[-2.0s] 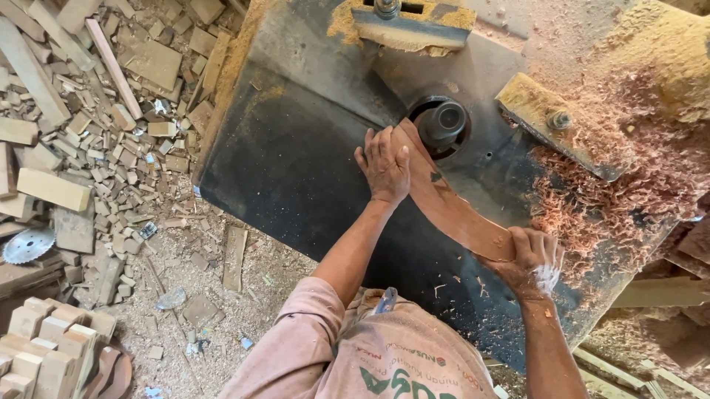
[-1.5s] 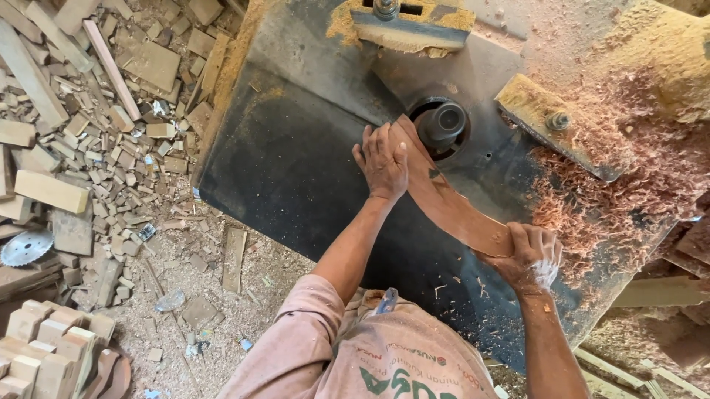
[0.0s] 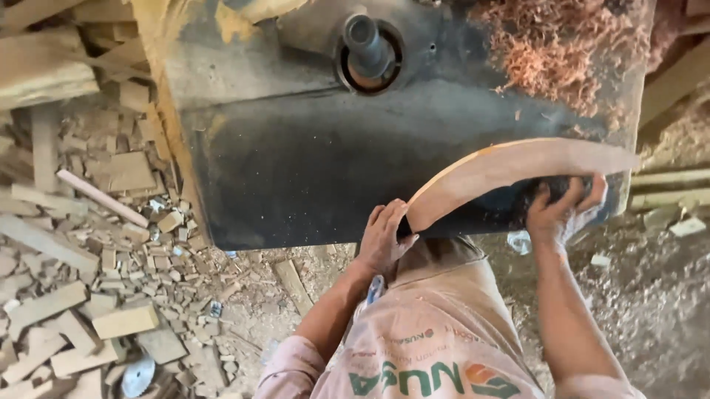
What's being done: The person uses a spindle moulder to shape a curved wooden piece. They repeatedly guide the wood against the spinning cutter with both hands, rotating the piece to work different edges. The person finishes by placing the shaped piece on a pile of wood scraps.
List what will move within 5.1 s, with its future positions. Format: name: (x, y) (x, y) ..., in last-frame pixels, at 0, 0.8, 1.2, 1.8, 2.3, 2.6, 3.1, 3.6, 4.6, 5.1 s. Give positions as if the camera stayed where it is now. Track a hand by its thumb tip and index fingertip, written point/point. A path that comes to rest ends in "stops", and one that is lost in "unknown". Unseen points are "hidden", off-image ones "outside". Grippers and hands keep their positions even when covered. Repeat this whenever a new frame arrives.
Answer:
curved wooden piece with dark mark: (514, 162) (510, 159) (519, 163) (527, 166) (521, 167) (519, 167) (520, 170) (511, 166) (457, 170) (442, 143)
left hand: (412, 230)/(405, 207) (433, 232)/(414, 192) (432, 228)/(419, 195) (438, 236)/(421, 197) (428, 227)/(418, 199) (427, 227)/(417, 198) (425, 227)/(416, 199) (423, 228)/(399, 196) (377, 163)/(353, 158) (365, 124)/(340, 118)
right hand: (554, 185)/(575, 178) (544, 181)/(566, 180) (547, 184)/(568, 184) (547, 188)/(568, 187) (545, 187)/(563, 188) (544, 188)/(563, 188) (549, 185)/(609, 182) (539, 194)/(577, 137) (513, 177)/(519, 129) (498, 159)/(505, 109)

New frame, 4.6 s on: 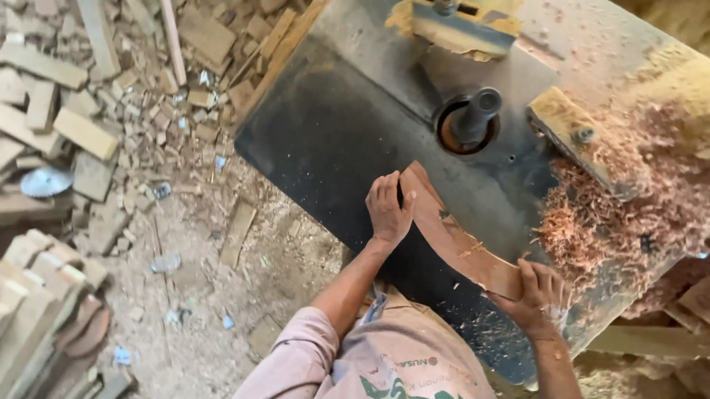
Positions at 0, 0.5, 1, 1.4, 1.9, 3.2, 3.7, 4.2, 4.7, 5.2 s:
curved wooden piece with dark mark: (457, 248) (463, 222) (469, 209) (469, 206) (469, 203) (469, 199) (452, 222) (483, 279) (482, 285) (480, 291)
left hand: (412, 191)/(397, 174) (424, 161)/(412, 141) (432, 145)/(423, 125) (434, 142)/(424, 121) (434, 140)/(424, 119) (433, 133)/(423, 114) (409, 168)/(394, 154) (376, 282)/(387, 260) (364, 287)/(396, 253) (361, 285)/(396, 256)
right hand: (486, 291)/(520, 261) (488, 269)/(523, 239) (487, 257)/(527, 232) (488, 254)/(528, 230) (488, 250)/(527, 227) (489, 247)/(525, 220) (479, 264)/(516, 250) (506, 312)/(523, 325) (395, 302)/(393, 304) (356, 296)/(359, 294)

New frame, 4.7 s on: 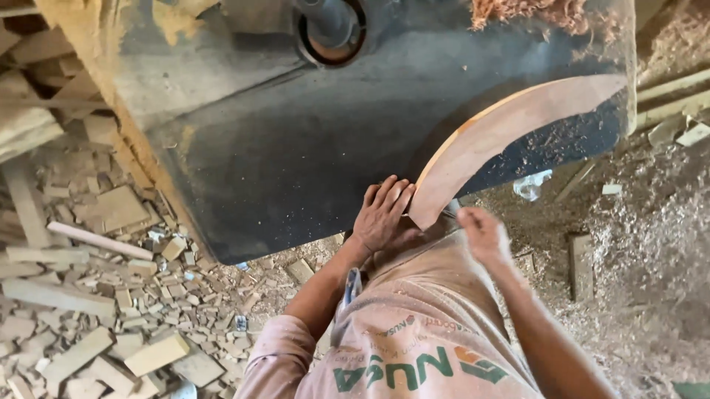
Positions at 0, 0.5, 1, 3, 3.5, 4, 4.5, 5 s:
plain curved wooden piece: hidden hidden hidden hidden (436, 179) (428, 183) (431, 127) (428, 124)
left hand: (423, 234)/(413, 186) (421, 234)/(415, 185) (421, 234)/(416, 186) (545, 286)/(562, 265) (371, 194)/(351, 186) (329, 155)/(303, 146) (330, 116)/(304, 111) (322, 98)/(310, 111)
right hand: (458, 214)/(457, 216) (427, 242)/(427, 237) (440, 214)/(436, 217) unknown

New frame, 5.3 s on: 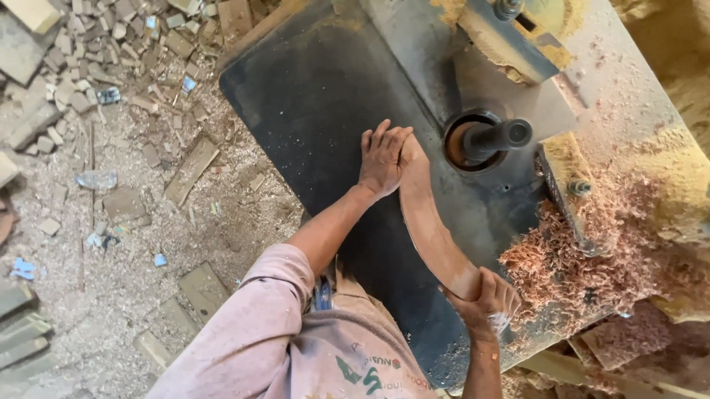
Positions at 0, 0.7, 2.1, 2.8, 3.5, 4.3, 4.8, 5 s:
plain curved wooden piece: (434, 242) (454, 226) (459, 216) stops
left hand: (411, 150)/(411, 130) (444, 132)/(439, 111) (454, 120)/(449, 98) stops
right hand: (440, 285)/(483, 270) (460, 269)/(501, 259) (462, 262)/(506, 246) (462, 259)/(505, 245) (460, 267)/(503, 250) stops

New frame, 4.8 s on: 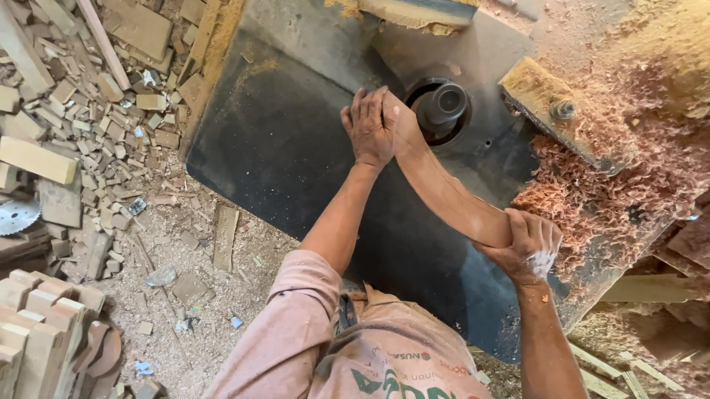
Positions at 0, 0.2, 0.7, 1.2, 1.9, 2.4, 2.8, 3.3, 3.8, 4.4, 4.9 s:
plain curved wooden piece: (448, 199) (447, 197) (448, 195) (447, 197) (447, 194) (448, 195) (448, 191) (444, 197) (425, 244) stops
left hand: (397, 108)/(384, 88) (397, 107)/(384, 85) (396, 103)/(383, 83) (397, 106)/(383, 87) (397, 104)/(384, 85) (396, 103)/(385, 82) (396, 101)/(385, 82) (395, 110)/(385, 90) (392, 160)/(387, 140) stops
right hand: (471, 243)/(507, 209) (472, 241)/(507, 207) (471, 238)/(507, 204) (474, 241)/(508, 207) (472, 239)/(508, 206) (475, 239)/(511, 206) (476, 237)/(511, 204) (477, 248)/(508, 213) (447, 297)/(488, 275) (441, 300)/(484, 282) (443, 300)/(487, 282)

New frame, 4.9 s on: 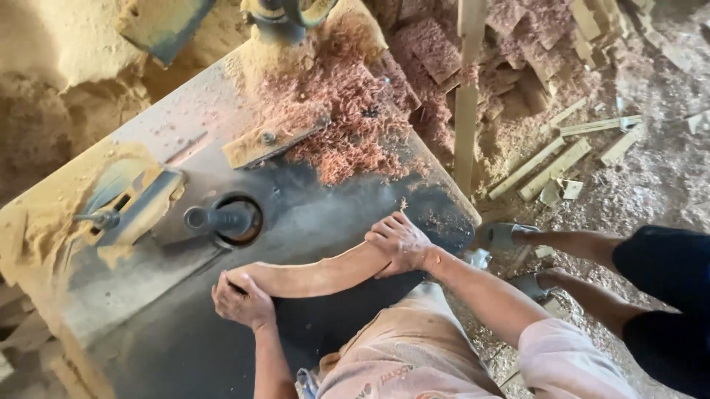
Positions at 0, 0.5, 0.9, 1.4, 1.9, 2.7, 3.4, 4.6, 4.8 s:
plain curved wooden piece: (317, 278) (320, 276) (321, 278) (322, 277) (318, 275) (301, 257) (298, 254) stops
left hand: (241, 277)/(223, 274) (241, 275)/(225, 273) (235, 277)/(221, 273) (256, 271)/(214, 276) (236, 272)/(213, 273) (219, 252)/(192, 253) (216, 247)/(190, 247) stops
right hand: (375, 279)/(368, 238) (373, 277)/(365, 238) (375, 276)/(361, 239) (371, 277)/(359, 240) (363, 276)/(351, 240) (345, 261)/(333, 224) (340, 259)/(332, 222) (335, 258)/(328, 220) (334, 258)/(326, 220)

